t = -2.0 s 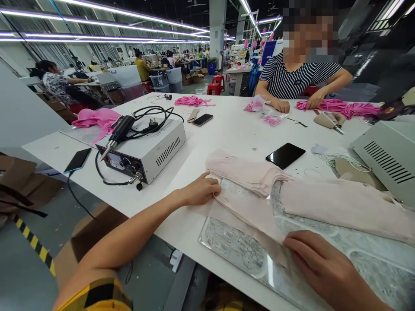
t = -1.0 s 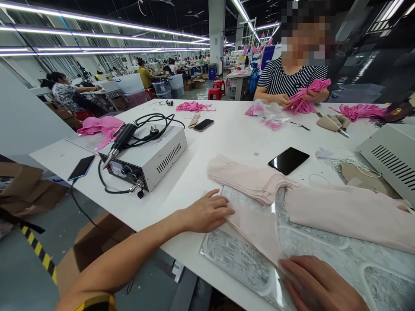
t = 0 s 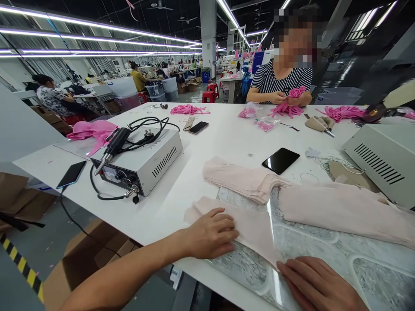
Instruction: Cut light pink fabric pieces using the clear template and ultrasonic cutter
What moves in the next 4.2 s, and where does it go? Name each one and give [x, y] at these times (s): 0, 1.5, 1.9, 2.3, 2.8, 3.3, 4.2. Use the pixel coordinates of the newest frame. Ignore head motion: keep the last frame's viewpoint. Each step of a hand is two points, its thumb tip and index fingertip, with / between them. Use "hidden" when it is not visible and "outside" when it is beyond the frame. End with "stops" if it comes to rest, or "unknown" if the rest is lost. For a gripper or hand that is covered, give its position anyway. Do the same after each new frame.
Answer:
light pink fabric piece: [246, 227] [242, 178] [237, 171] hidden hidden hidden hidden
light pink fabric piece: hidden hidden hidden [331, 203] [345, 204] [318, 232] [340, 272]
left hand: [234, 247]/[236, 236] [231, 171]/[233, 164] [263, 200]/[273, 185] [295, 218]/[290, 215] [312, 200]/[308, 208] [286, 256]/[284, 266] [302, 283]/[321, 280]

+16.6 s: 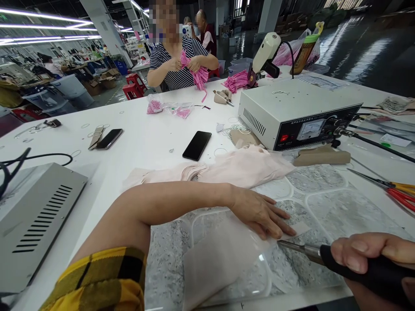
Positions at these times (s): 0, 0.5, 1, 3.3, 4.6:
light pink fabric piece: [227, 252] [227, 252] [228, 251] [283, 261] [277, 252]
black handheld ultrasonic cutter: hidden hidden [359, 270] outside [407, 249]
left hand: [267, 241]/[269, 246] [267, 241]/[272, 249] [266, 241]/[268, 246] [272, 261]/[277, 254] [278, 255]/[269, 245]

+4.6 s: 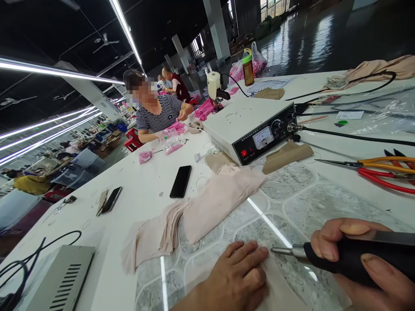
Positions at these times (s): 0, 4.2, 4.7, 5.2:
light pink fabric piece: [269, 287] [275, 302] [279, 307] [278, 302]
black handheld ultrasonic cutter: [357, 257] hidden [399, 292] [396, 265]
left hand: [269, 291]/[261, 279] [267, 284]/[273, 266] [269, 285]/[277, 265] [269, 287]/[277, 269]

